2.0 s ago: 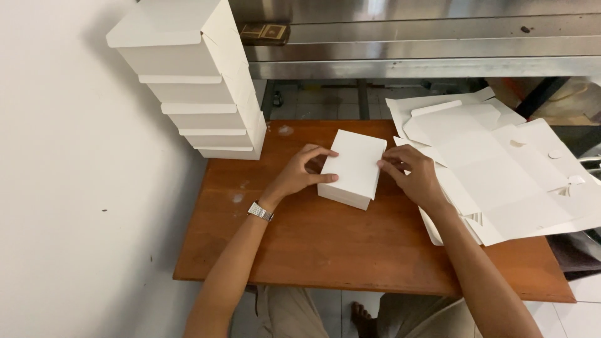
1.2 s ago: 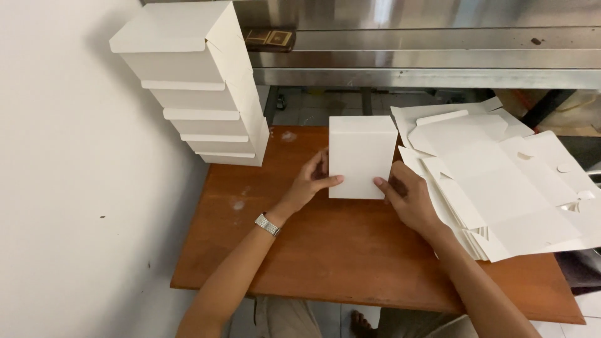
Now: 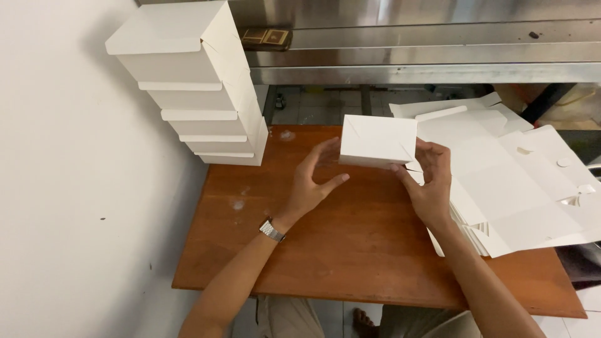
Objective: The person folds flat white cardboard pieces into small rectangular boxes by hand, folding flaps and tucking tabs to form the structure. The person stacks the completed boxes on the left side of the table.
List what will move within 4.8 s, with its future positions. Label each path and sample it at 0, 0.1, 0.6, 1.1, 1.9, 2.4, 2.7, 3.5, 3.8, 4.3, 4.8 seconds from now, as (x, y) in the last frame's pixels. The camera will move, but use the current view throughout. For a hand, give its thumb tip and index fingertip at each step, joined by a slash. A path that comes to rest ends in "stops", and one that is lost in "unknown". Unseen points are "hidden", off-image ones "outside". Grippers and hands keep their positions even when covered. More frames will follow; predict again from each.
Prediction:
small white cardboard box: (378, 142) (380, 146) (400, 143) (380, 154) (365, 137) (341, 175) (350, 163) (355, 168) (363, 166) (403, 163) (411, 168)
left hand: (350, 176)/(337, 137) (349, 176)/(342, 144) (362, 198)/(335, 137) (351, 187)/(333, 144) (339, 169)/(318, 125) (325, 160)/(328, 142) (323, 163)/(352, 159) (363, 199)/(315, 137) (368, 212)/(317, 143) (347, 188)/(360, 197) (358, 187)/(364, 201)
right hand: (393, 169)/(420, 146) (395, 169)/(430, 132) (423, 162)/(421, 132) (389, 176)/(448, 121) (390, 175)/(415, 134) (358, 204)/(369, 182) (361, 198)/(369, 168) (399, 170)/(407, 173) (397, 179)/(391, 185) (393, 188)/(384, 171) (418, 206)/(411, 193)

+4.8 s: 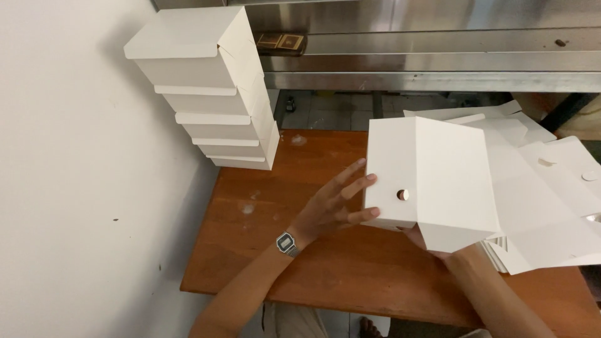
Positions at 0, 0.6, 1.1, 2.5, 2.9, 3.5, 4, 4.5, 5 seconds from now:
small white cardboard box: (427, 180) (448, 207) (432, 209) (414, 199) (379, 187) (371, 172) (374, 179) stops
left hand: (371, 198)/(379, 215) (379, 209)/(395, 235) (385, 222)/(388, 181) (380, 212)/(365, 158) (331, 155)/(349, 168) (332, 176)/(305, 142) (342, 167)/(338, 157) (341, 179)/(342, 171) (324, 188)/(339, 160)
right hand: (432, 219)/(426, 205) (457, 243)/(453, 229) (452, 231)/(446, 220) (448, 173)/(444, 165) (435, 182)/(440, 143) (403, 176)/(409, 165) (417, 178)/(414, 155) (417, 188)/(408, 169) (418, 197)/(405, 178)

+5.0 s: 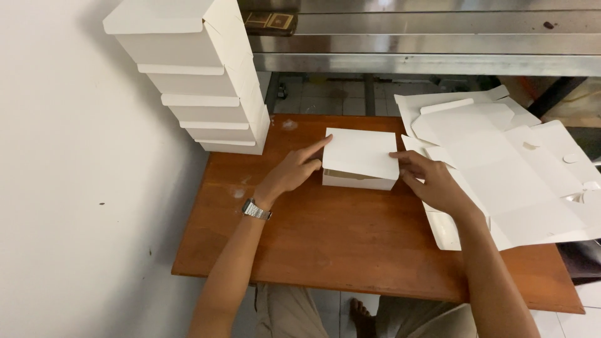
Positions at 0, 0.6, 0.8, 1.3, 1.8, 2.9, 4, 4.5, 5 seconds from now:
small white cardboard box: (361, 159) (364, 158) (372, 156) (371, 150) (367, 154) (370, 148) (372, 159) (358, 153) (375, 166)
left hand: (314, 168)/(329, 140) (333, 187)/(334, 135) (339, 186)/(338, 135) (344, 180)/(343, 137) (339, 182)/(337, 144) (345, 161)/(335, 146) (368, 179)/(353, 135) (333, 142)/(329, 135) (361, 165)/(351, 135)
right hand: (406, 175)/(393, 157) (407, 182)/(397, 151) (405, 178)/(398, 147) (403, 175)/(401, 143) (398, 178)/(393, 147) (394, 172)/(398, 152) (367, 195)/(382, 141) (359, 192)/(374, 143) (416, 162)/(402, 149)

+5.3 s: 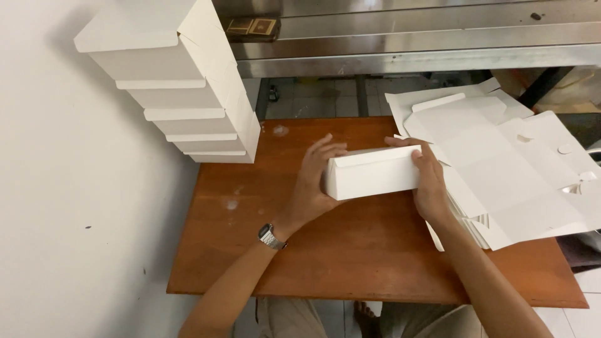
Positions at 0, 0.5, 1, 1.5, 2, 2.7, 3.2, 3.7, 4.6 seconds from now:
small white cardboard box: (374, 173) (354, 161) (376, 168) (364, 170) (339, 136) (365, 172) (354, 146) (349, 155) (345, 163)
left hand: (362, 198)/(345, 153) (346, 183)/(335, 157) (349, 183)/(327, 137) (352, 195)/(341, 158) (331, 155)/(296, 126) (370, 199)/(350, 163) (335, 178)/(327, 134) (315, 188)/(313, 143) (315, 189)/(315, 137)
right hand: (418, 151)/(397, 142) (358, 205)/(369, 142) (377, 204)/(412, 149) (390, 207)/(398, 124) (406, 179)/(384, 131) (359, 204)/(378, 146) (362, 192)/(379, 165) (404, 162)/(407, 148) (404, 165)/(403, 160)

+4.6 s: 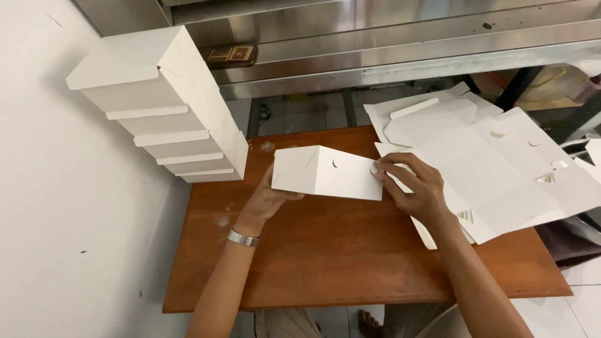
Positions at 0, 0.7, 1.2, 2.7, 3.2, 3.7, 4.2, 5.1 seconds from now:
small white cardboard box: (327, 173) (338, 187) (339, 194) (357, 184) (330, 168) (331, 158) (326, 152) (322, 171)
left hand: (301, 200)/(297, 151) (320, 210)/(321, 160) (321, 216)/(325, 166) (333, 204)/(331, 165) (289, 157)/(312, 160) (314, 172)/(307, 146) (336, 197)/(334, 164) (343, 204)/(341, 172)
right hand: (380, 170)/(378, 166) (362, 196)/(369, 171) (376, 188)/(372, 179) (329, 216)/(325, 176) (381, 161)/(366, 142) (355, 188)/(367, 149) (353, 175)/(367, 154) (358, 174)/(365, 152)

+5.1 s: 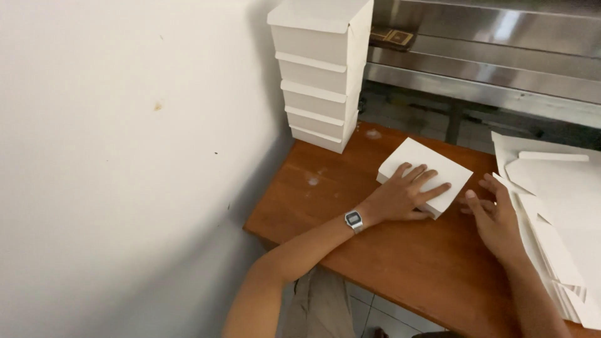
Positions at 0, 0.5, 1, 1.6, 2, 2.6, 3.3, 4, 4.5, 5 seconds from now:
small white cardboard box: (424, 177) (302, 165) (301, 157) stops
flat white die-cut cardboard sheet: (575, 230) (575, 230) (575, 230) (575, 230) (575, 230) (575, 230) (597, 232) (586, 222) (453, 257) (440, 211)
left hand: (432, 216)/(449, 185) (294, 183)/(318, 167) (293, 175)/(316, 161) (373, 209)/(387, 203) (424, 202)/(430, 196) (420, 215)/(429, 211) (425, 224)/(427, 222) (425, 192)/(438, 202) (430, 199)/(423, 184) (404, 173)/(403, 157)
right hand: (471, 192)/(486, 175) (470, 194)/(481, 174) (467, 195)/(481, 174) (466, 200)/(469, 189) (523, 231)/(555, 214) (533, 247)/(555, 230) outside outside (599, 208)/(565, 233) (550, 176)/(525, 181)

